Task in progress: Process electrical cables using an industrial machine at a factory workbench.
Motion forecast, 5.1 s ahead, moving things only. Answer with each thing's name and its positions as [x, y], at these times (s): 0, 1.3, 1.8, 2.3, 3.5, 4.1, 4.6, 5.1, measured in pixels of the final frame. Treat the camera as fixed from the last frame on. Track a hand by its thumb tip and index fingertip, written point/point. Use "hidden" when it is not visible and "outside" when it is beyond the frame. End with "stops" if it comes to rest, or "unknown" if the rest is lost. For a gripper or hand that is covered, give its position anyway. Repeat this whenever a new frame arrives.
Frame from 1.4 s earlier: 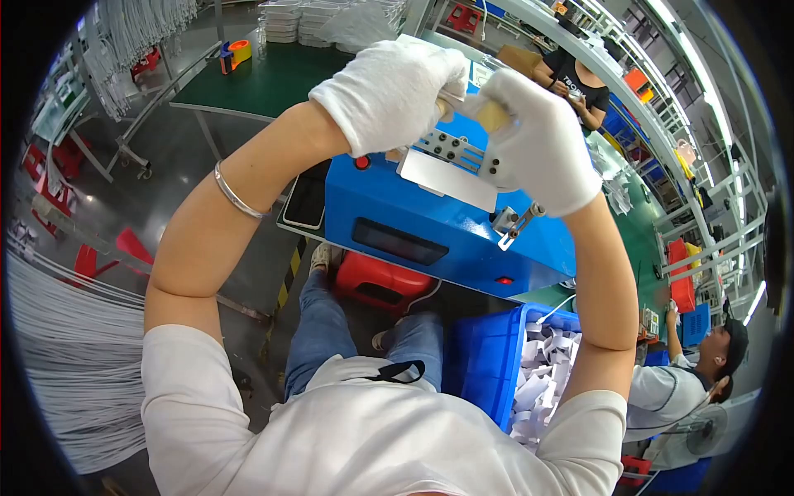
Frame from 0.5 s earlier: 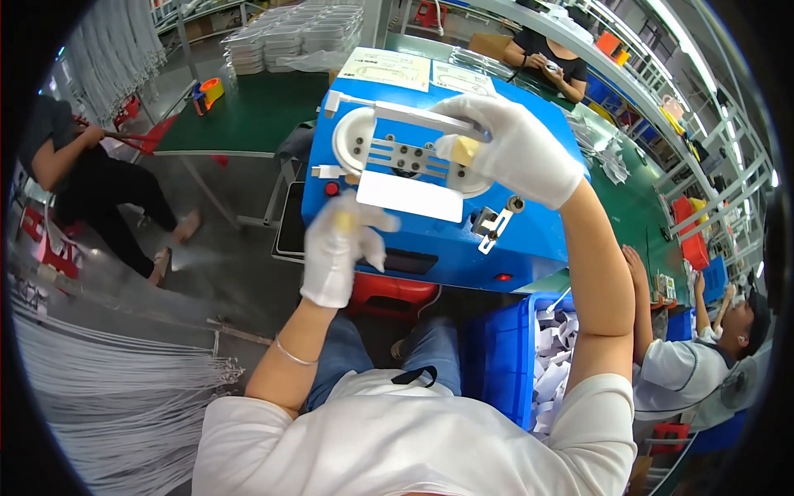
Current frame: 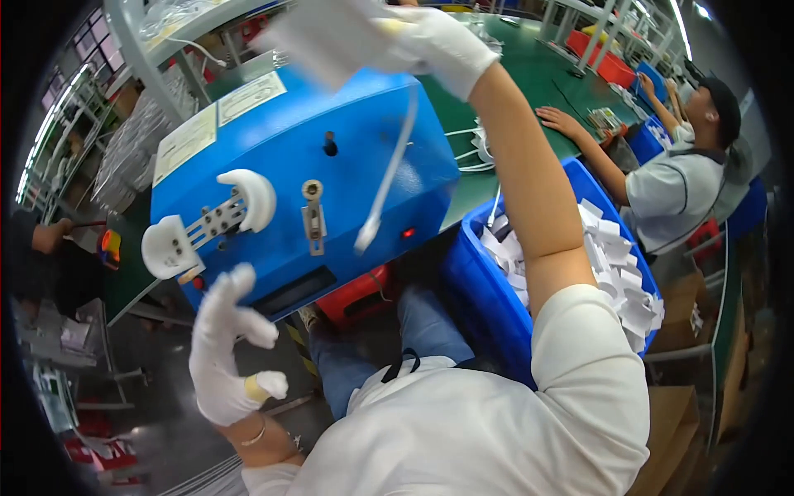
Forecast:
white cable: [403, 81] [487, 131] stops
white cardboard cable holder: [335, 37] hidden [483, 121] stops
white cardboard cable holder: hidden [338, 205] [201, 228] [208, 212] stops
white cable: hidden hidden hidden hidden [125, 494] [197, 412] [287, 397] [327, 352]
left hand: [287, 400]/[224, 277] [292, 240]/[272, 202] [149, 229]/[149, 215] [227, 262]/[241, 255] unknown
right hand: [378, 47]/[366, 43] [389, 275]/[371, 279] [243, 189]/[245, 147] [203, 162]/[206, 137] [189, 289]/[160, 267] [205, 423]/[205, 416] [444, 249]/[434, 257] [362, 280]/[370, 277]

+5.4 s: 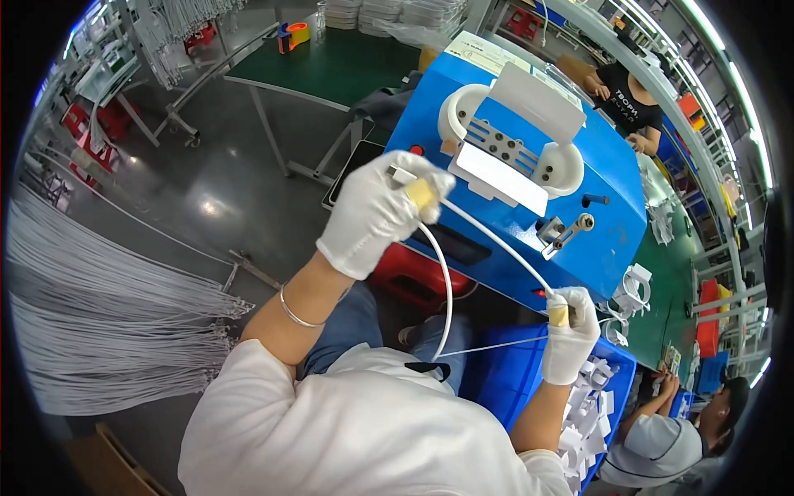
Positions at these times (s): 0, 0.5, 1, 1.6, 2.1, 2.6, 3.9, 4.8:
white cable: [447, 304] [448, 304] [453, 318] [465, 343] [603, 248] [583, 226] [546, 189] [546, 152]
left hand: [430, 190]/[434, 182] [438, 116]/[438, 118] [438, 134]/[432, 125] [391, 181]/[393, 148] [435, 348]/[445, 351] [451, 365]/[458, 355] [447, 316]/[473, 301] [485, 86]/[496, 80]
right hand: [550, 296]/[553, 302] [582, 281]/[584, 287] [628, 240]/[628, 243] [622, 244]/[624, 246] [625, 303]/[618, 306] [600, 281]/[588, 295] [637, 198]/[644, 196] [616, 93]/[613, 72]

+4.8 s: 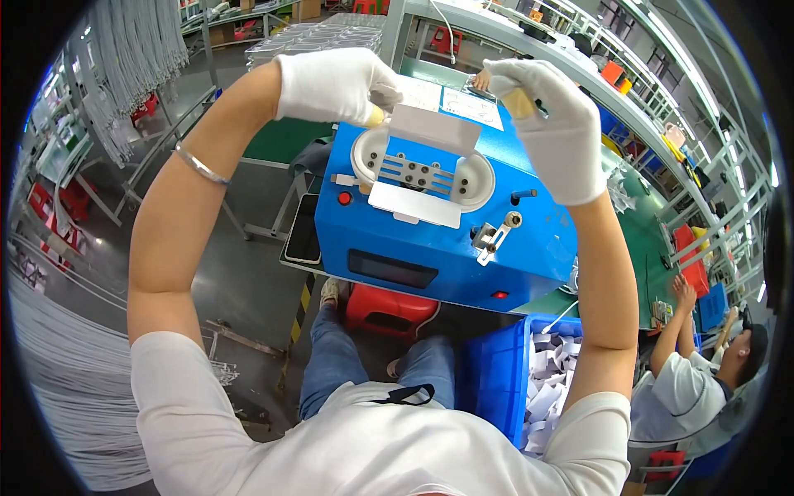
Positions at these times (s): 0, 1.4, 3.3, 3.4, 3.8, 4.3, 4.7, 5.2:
white cardboard cable holder: [422, 167] [420, 181] [372, 174] [332, 150] [607, 207] [597, 257] stops
white cable: [453, 167] [417, 141] [380, 156] [343, 123] [608, 238] [597, 268] stops
white cardboard cable holder: hidden hidden hidden hidden hidden hidden [595, 345] [587, 321]
left hand: [386, 124]/[397, 114] [405, 108]/[419, 89] [326, 200]/[357, 179] [338, 184]/[346, 150] [384, 324]/[393, 276] [402, 316]/[401, 279] [423, 319]/[431, 294] [544, 318]/[540, 267]
right hand: [504, 92]/[495, 74] [447, 121]/[444, 121] [409, 159]/[408, 141] [396, 112]/[393, 96] [597, 218]/[613, 212] [604, 310]/[608, 323] [611, 338]/[612, 342] [581, 266]/[585, 249]

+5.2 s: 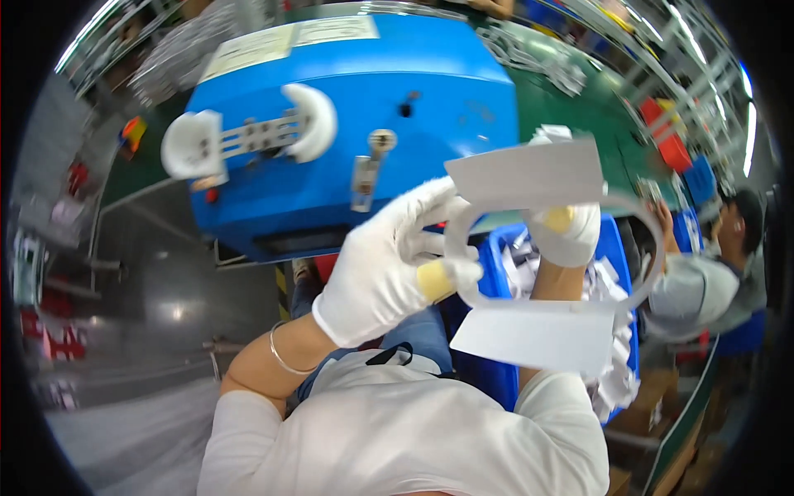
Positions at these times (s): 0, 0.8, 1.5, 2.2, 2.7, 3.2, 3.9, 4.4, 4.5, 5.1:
white cardboard cable holder: [546, 254] [233, 139] [243, 128] [244, 135] stops
white cable: hidden hidden hidden hidden [58, 323] [213, 309] [248, 348] [308, 330] [313, 346] [322, 291]
left hand: [476, 267]/[462, 189] [183, 119]/[181, 105] [263, 181]/[282, 180] unknown
right hand: [526, 171]/[528, 146] [335, 99]/[348, 62] [284, 72]/[296, 61] [388, 62]/[376, 32] [165, 257]/[161, 197] [322, 252]/[332, 262] [519, 219]/[515, 198] [470, 227]/[475, 224] [474, 222]/[480, 218] [504, 184]/[509, 182]

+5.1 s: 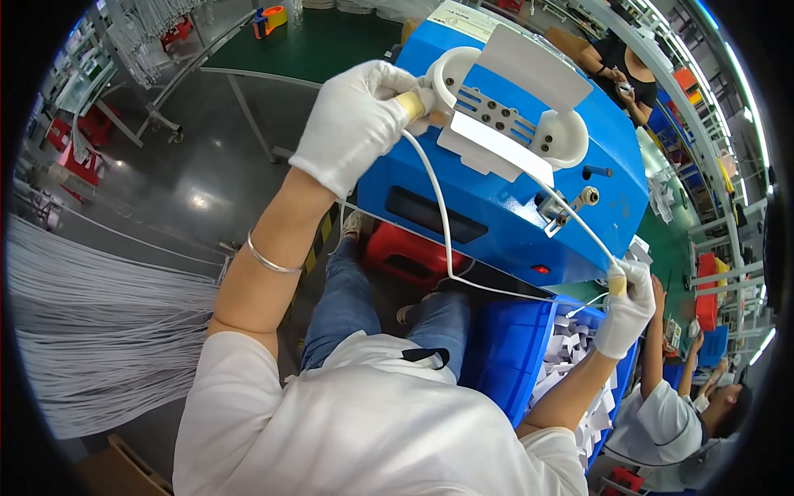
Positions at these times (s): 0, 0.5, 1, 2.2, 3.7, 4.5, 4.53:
white cardboard cable holder: [509, 109] [509, 109] [509, 109] [500, 104] [493, 109] [510, 120] [511, 120]
white cable: [450, 273] [478, 284] [471, 310] [585, 221] [613, 141] [563, 93] [561, 92]
left hand: [431, 96]/[423, 96] [414, 103]/[407, 87] [395, 141]/[388, 110] [425, 340]/[432, 328] [538, 43]/[553, 63] [497, 75]/[496, 65] [498, 75]/[497, 66]
right hand: [612, 267]/[616, 268] [631, 200]/[630, 200] [644, 227]/[642, 227] [611, 271]/[592, 280] [582, 42]/[582, 11] [557, 89]/[545, 72] [561, 80]/[545, 67]

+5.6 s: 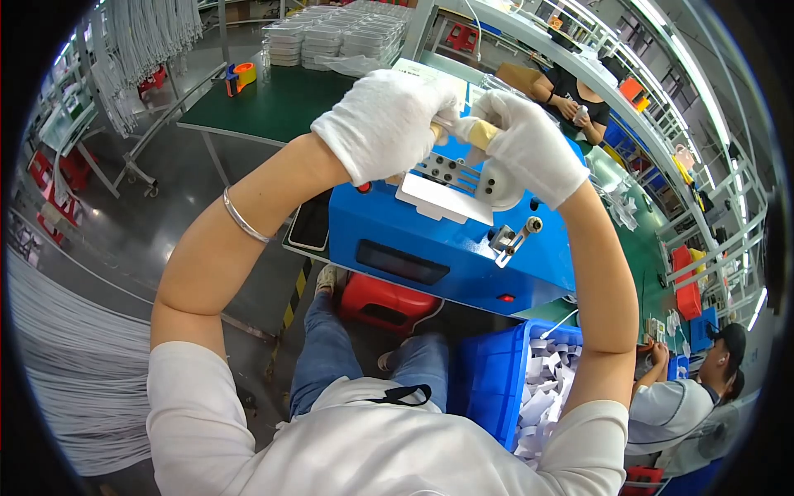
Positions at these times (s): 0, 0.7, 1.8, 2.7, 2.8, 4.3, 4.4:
white cardboard cable holder: [449, 176] [451, 174] [613, 275] [613, 275] [613, 275] hidden hidden
white cable: [462, 139] [465, 130] [615, 284] [615, 284] [615, 284] hidden hidden
white cardboard cable holder: hidden hidden hidden [561, 289] [552, 275] [476, 164] [476, 163]
left hand: [440, 126]/[442, 113] [352, 180]/[365, 158] [380, 310]/[377, 267] [521, 345]/[510, 308] [499, 260]/[493, 238] [448, 212]/[456, 221] [413, 230]/[416, 230]
right hand: [470, 142]/[469, 125] [474, 167]/[468, 138] [590, 312]/[590, 312] [590, 295]/[582, 285] [540, 291]/[544, 268] [521, 136]/[521, 131] [530, 139]/[532, 124]

